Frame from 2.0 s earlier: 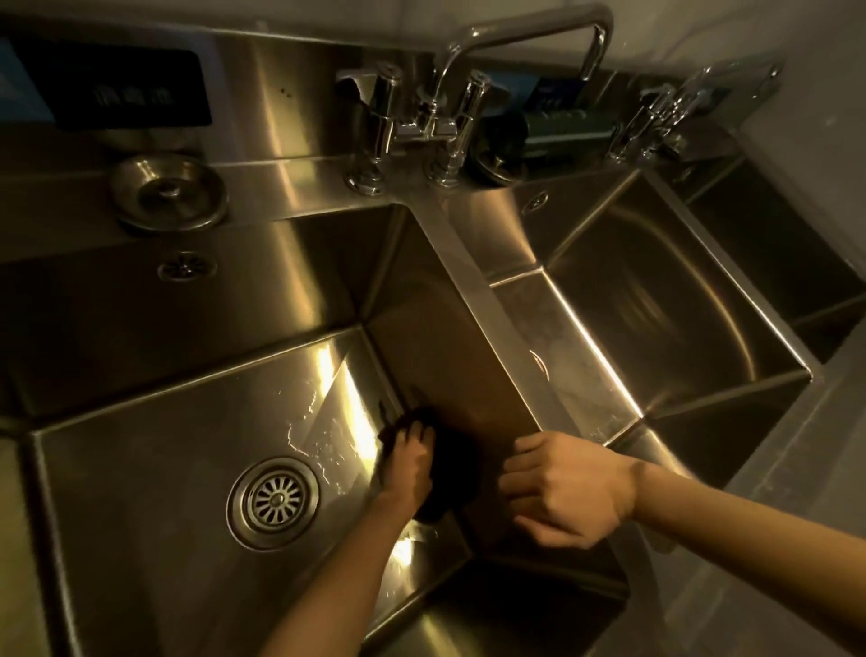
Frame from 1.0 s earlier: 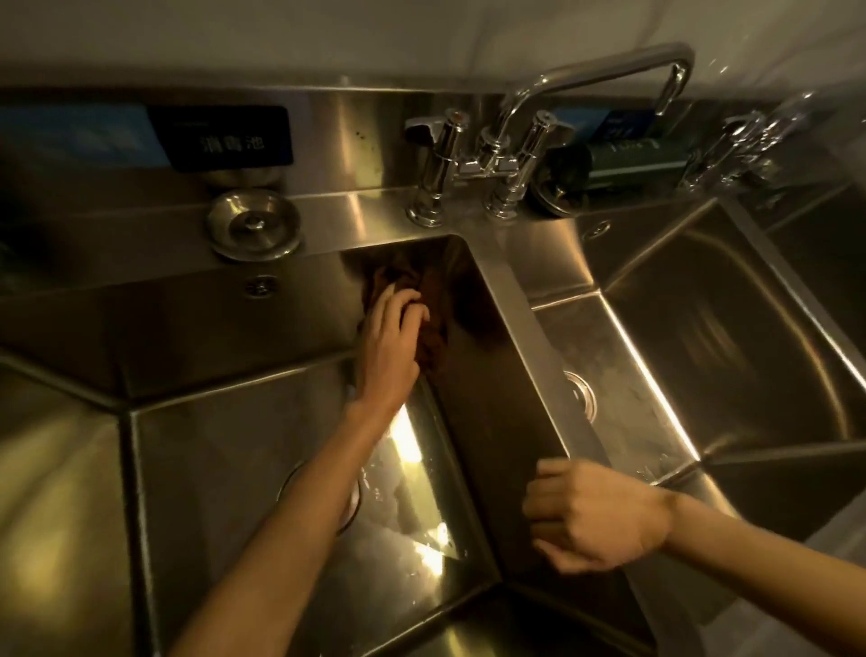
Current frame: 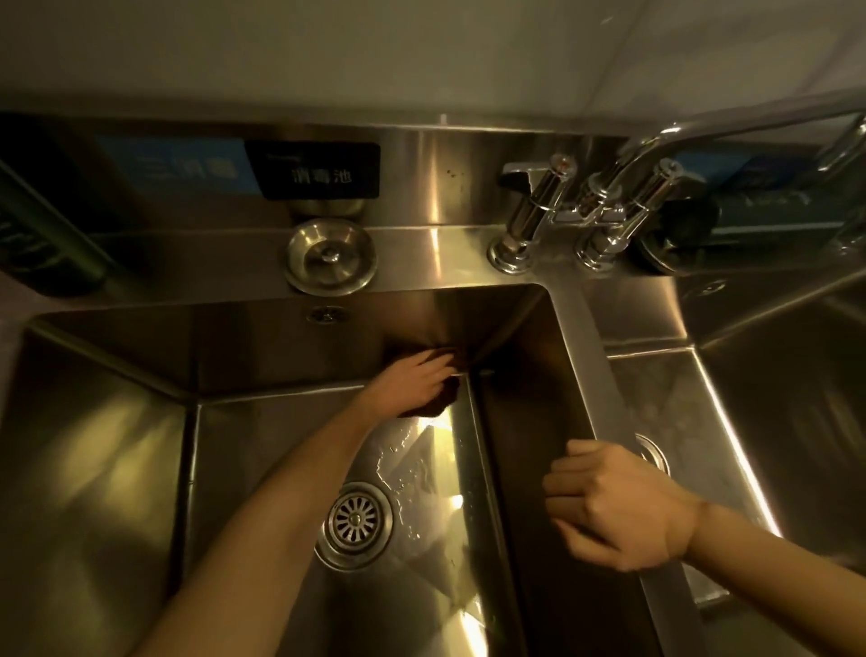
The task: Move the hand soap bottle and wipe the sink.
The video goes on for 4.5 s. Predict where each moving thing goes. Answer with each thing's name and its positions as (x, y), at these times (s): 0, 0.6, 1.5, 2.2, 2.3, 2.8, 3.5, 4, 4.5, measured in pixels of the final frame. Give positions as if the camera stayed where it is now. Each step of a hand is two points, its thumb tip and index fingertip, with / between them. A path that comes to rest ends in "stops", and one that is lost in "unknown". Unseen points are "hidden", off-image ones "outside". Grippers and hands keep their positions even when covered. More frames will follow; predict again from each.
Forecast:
dark reddish-brown cloth: (430, 390) (319, 372) (267, 429) (346, 427) (364, 429) (397, 419) (425, 559) (400, 613) (427, 559)
left hand: (417, 385)/(432, 385) (290, 369)/(315, 364) (311, 442)/(279, 401) (381, 441)/(372, 402) (394, 454)/(399, 414) (428, 441)/(430, 399) (420, 596)/(454, 567) outside outside
right hand: (547, 519)/(573, 521) (545, 525)/(567, 527) (546, 515)/(574, 523) (546, 517)/(576, 525) (547, 516)/(578, 521) (545, 519)/(578, 524) (557, 529)/(584, 529) (444, 645)/(398, 598) (468, 624)/(430, 555)

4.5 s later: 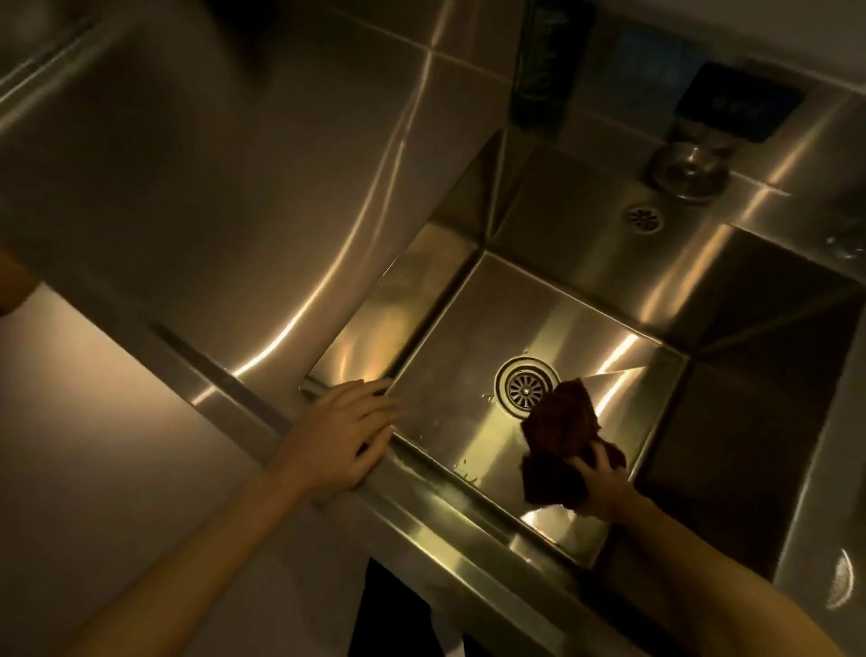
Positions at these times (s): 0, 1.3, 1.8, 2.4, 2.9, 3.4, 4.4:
dark reddish-brown cloth: (566, 447) (512, 452) (463, 415) (424, 389) (426, 375) (532, 316) (572, 344)
left hand: (390, 429)/(397, 422) (399, 408)/(401, 409) (363, 414)/(358, 432) stops
right hand: (568, 506)/(567, 449) (515, 469)/(500, 433) (471, 440)/(450, 408) (434, 412)/(406, 380) (413, 413)/(405, 375) (522, 328)/(529, 295) (556, 360)/(561, 326)

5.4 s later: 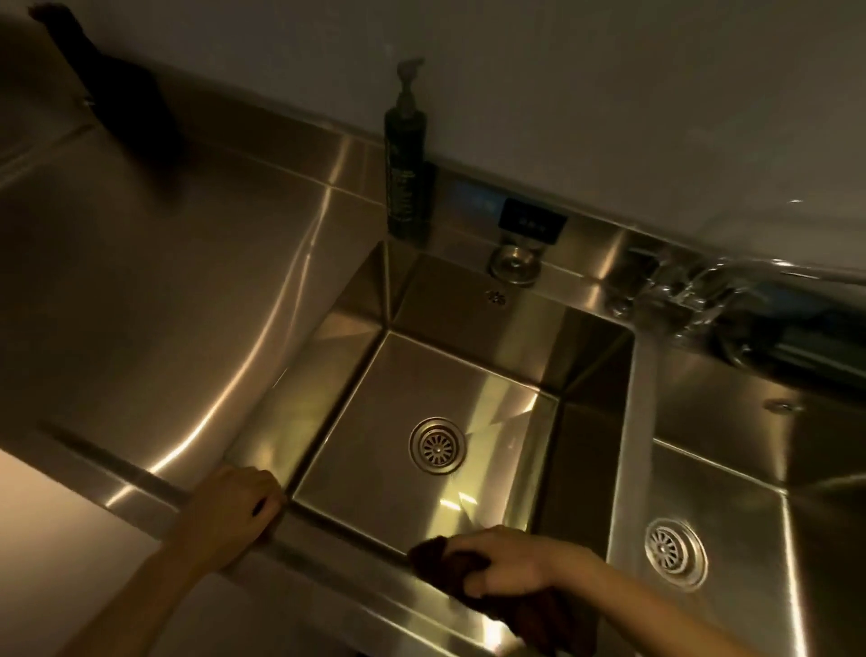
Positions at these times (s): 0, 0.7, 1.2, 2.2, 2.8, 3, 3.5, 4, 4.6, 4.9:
dark reddish-brown cloth: (494, 589) outside outside outside outside outside (622, 528) hidden hidden hidden
left hand: (279, 492)/(279, 513) (388, 575)/(383, 576) (496, 645)/(475, 638) (537, 644)/(544, 639) (546, 636)/(554, 578) (540, 630)/(532, 596) outside/(572, 639) unknown
right hand: (464, 583)/(436, 556) outside outside outside outside outside (601, 549)/(606, 491) unknown

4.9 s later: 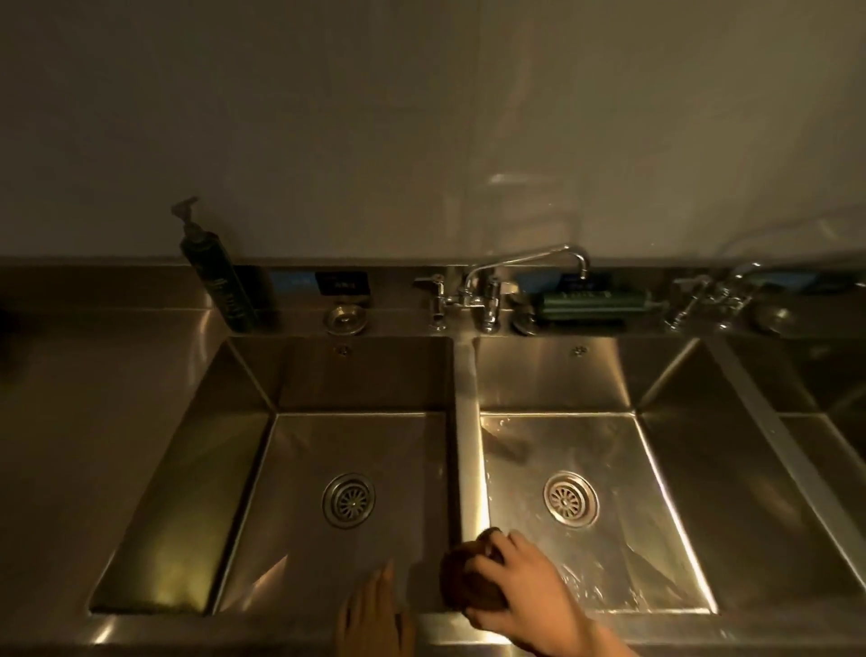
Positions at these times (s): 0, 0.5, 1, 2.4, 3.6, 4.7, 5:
dark reddish-brown cloth: hidden outside (709, 652) outside (761, 430) (722, 375) (736, 387)

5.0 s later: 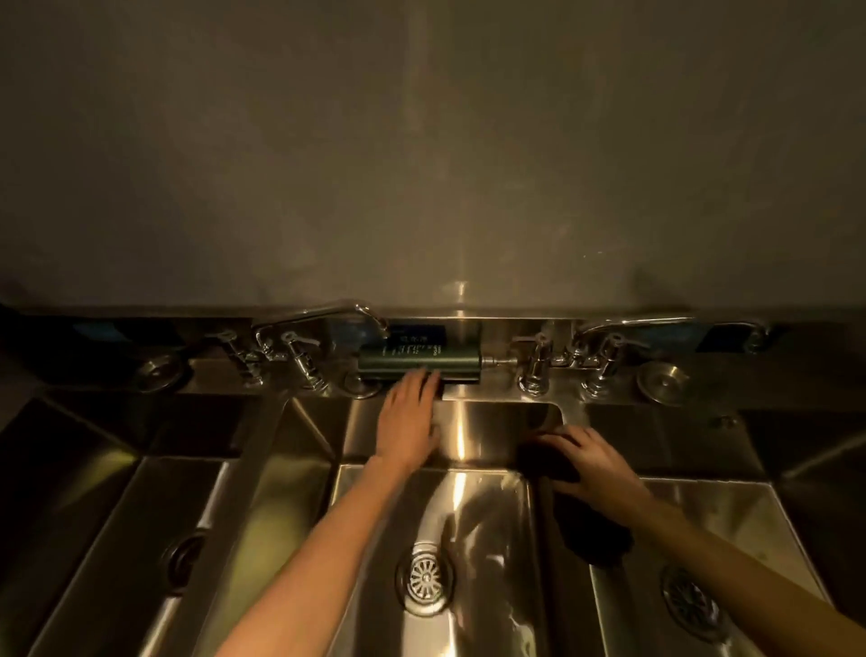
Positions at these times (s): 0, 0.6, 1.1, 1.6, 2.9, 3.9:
dark reddish-brown cloth: (571, 488) (532, 468) (552, 477) (508, 409) (447, 407) (564, 435)
green pump soap bottle: (419, 362) (422, 363) (426, 361) (358, 491) (364, 413) (486, 319)
left hand: (438, 419)/(434, 364) (433, 364)/(447, 337) (440, 377)/(456, 337) (393, 487)/(378, 436) (376, 442)/(348, 403) (505, 322)/(468, 294)
right hand: (548, 481)/(538, 432) (521, 468)/(519, 418) (537, 473)/(536, 423) (501, 420)/(499, 378) (448, 409)/(439, 382) (541, 479)/(558, 412)

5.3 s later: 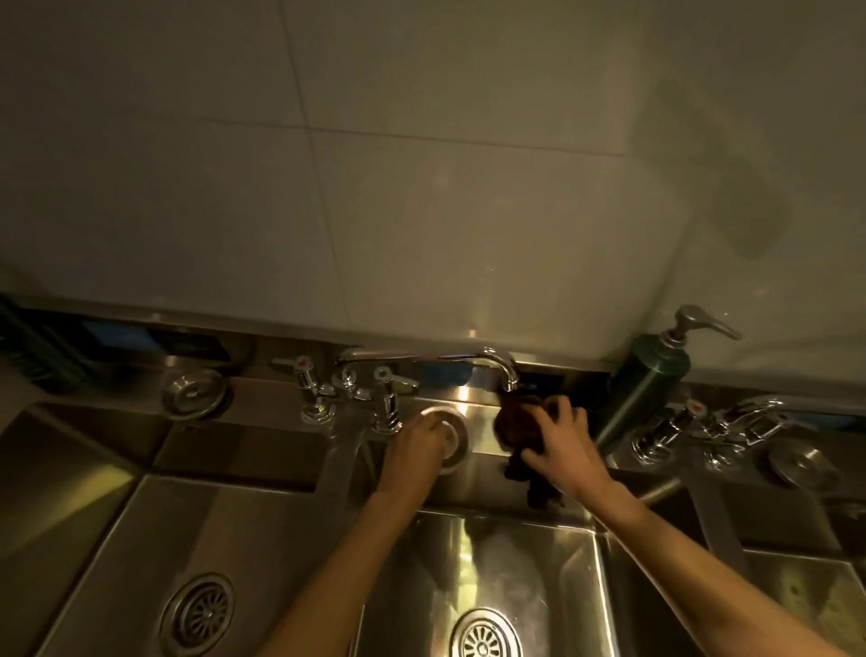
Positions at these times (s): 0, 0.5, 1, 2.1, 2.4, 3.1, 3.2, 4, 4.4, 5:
dark reddish-brown cloth: (528, 440) (429, 433) (543, 545) (562, 599) (529, 630) (333, 653) (335, 648) (359, 607) outside outside
round metal drain stopper: (441, 436) (380, 574) (444, 452) (469, 425) stops
left hand: (445, 444)/(451, 427) (393, 648)/(397, 600) (440, 446)/(450, 435) (456, 451)/(463, 432) outside outside outside outside outside outside
right hand: (522, 449)/(526, 402) (416, 441)/(417, 408) (530, 540)/(529, 495) (554, 600)/(541, 544) (519, 617)/(507, 565) outside/(338, 569) outside/(349, 571) (345, 629)/(361, 552) outside outside

